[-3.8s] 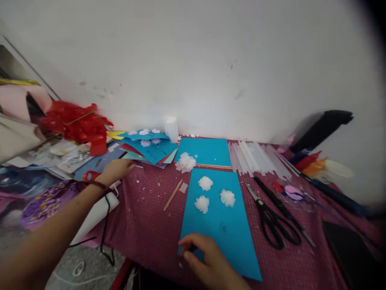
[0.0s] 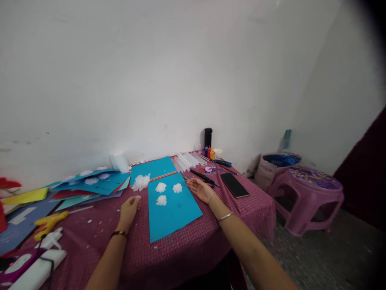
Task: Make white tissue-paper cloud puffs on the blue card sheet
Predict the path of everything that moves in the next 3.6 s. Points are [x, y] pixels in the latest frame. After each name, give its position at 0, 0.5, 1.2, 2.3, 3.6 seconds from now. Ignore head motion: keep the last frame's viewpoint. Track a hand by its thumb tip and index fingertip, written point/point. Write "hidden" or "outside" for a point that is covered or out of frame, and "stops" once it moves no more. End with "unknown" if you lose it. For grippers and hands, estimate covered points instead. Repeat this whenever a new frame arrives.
wooden stick: [192, 183] [192, 183] [198, 182] [193, 172] [190, 177]
white tissue square: [138, 199] [141, 202] [141, 201] [141, 208] [141, 208]
left hand: [140, 197]/[140, 199] [143, 198]/[141, 205] [142, 198]/[142, 201] [138, 184]/[132, 191] [136, 179]/[136, 179]
right hand: [195, 180]/[191, 178] [195, 181]/[192, 181] [194, 182]/[192, 182] [186, 169]/[185, 170] [186, 177]/[185, 179]

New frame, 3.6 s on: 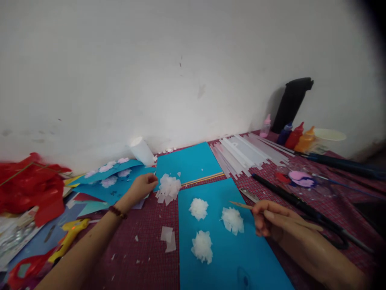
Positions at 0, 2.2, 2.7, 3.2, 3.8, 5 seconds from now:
wooden stick: [274, 215] [277, 233] [273, 236] [275, 234] [266, 247] [262, 244]
left hand: [158, 185]/[158, 184] [157, 181]/[156, 183] [153, 200]/[154, 203] [158, 193]/[156, 196] [158, 197]/[159, 199] [236, 256]/[236, 245]
right hand: [262, 215]/[256, 217] [260, 228]/[253, 231] [255, 231]/[248, 234] [257, 230]/[251, 232] [248, 246]/[248, 249] [247, 254]/[254, 246]

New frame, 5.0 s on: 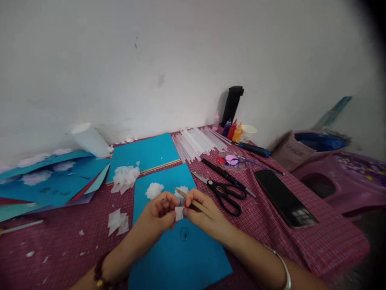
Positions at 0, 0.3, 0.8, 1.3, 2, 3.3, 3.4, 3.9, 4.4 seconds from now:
left hand: [175, 216]/[177, 209] [184, 218]/[181, 213] [178, 216]/[179, 222] [182, 217]/[174, 226] [110, 187]/[108, 189] [115, 181]/[112, 177] [116, 181]/[114, 178] [112, 198]/[108, 200] [116, 174]/[119, 171]
right hand: [183, 212]/[189, 206] [185, 210]/[190, 205] [183, 213]/[189, 210] [183, 217]/[188, 213] [189, 201]/[190, 205] stops

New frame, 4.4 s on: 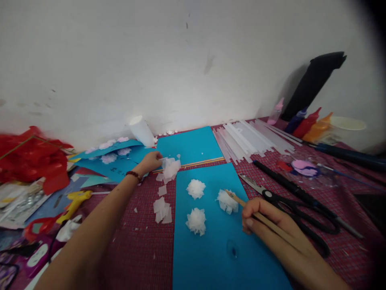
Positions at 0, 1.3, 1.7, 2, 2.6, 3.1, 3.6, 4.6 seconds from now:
wooden stick: [261, 217] [251, 228] [247, 228] [247, 236] [264, 221] [261, 217] [259, 219] [258, 214]
white tissue square: hidden [225, 233] [222, 229] [222, 236] [158, 261] stops
left hand: [160, 164]/[163, 161] [224, 239]/[218, 243] [223, 238]/[214, 241] [230, 239]/[225, 236] [153, 188]/[153, 191] [157, 167]/[156, 168] [153, 196]/[150, 200] unknown
right hand: [245, 219]/[247, 224] [237, 237]/[242, 234] [234, 238]/[239, 234] [231, 243]/[238, 243] [249, 221]/[248, 222] [246, 215]/[247, 221] [245, 218]/[245, 224] [244, 215]/[246, 221]

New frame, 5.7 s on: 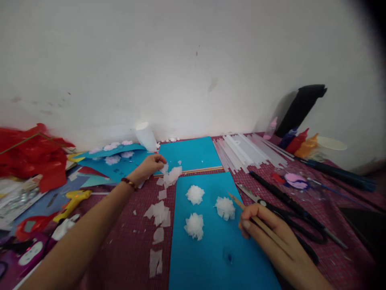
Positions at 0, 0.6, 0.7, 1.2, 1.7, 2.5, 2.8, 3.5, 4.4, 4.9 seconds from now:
wooden stick: [258, 222] [256, 224] [257, 224] [256, 223] [256, 225] [257, 227] [256, 229] [256, 229] [255, 228] [253, 225]
bunch of white tissue squares: [173, 176] [173, 176] [173, 176] [173, 176] [173, 176] [166, 179] [154, 205] [159, 210] stops
left hand: [165, 168]/[166, 167] [146, 206]/[149, 201] [145, 208]/[149, 204] [159, 191]/[158, 195] [155, 207]/[151, 209] [166, 177]/[165, 177] [158, 194]/[152, 201] [152, 213]/[157, 206] [144, 212]/[152, 206] [150, 200]/[146, 203]
right hand: [246, 221]/[247, 229] [244, 224]/[245, 229] [243, 224]/[244, 230] [243, 223]/[245, 229] [242, 224]/[243, 227] stops

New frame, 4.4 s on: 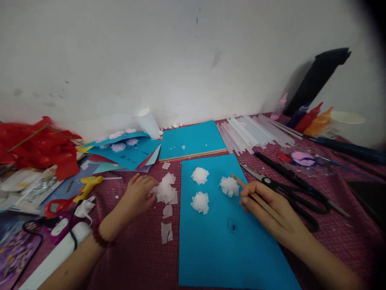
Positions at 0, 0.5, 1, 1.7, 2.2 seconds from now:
left hand: [152, 192]/[159, 187] [157, 180]/[153, 183] [163, 190]/[161, 187] [149, 187]/[153, 180] [155, 182]/[153, 184]

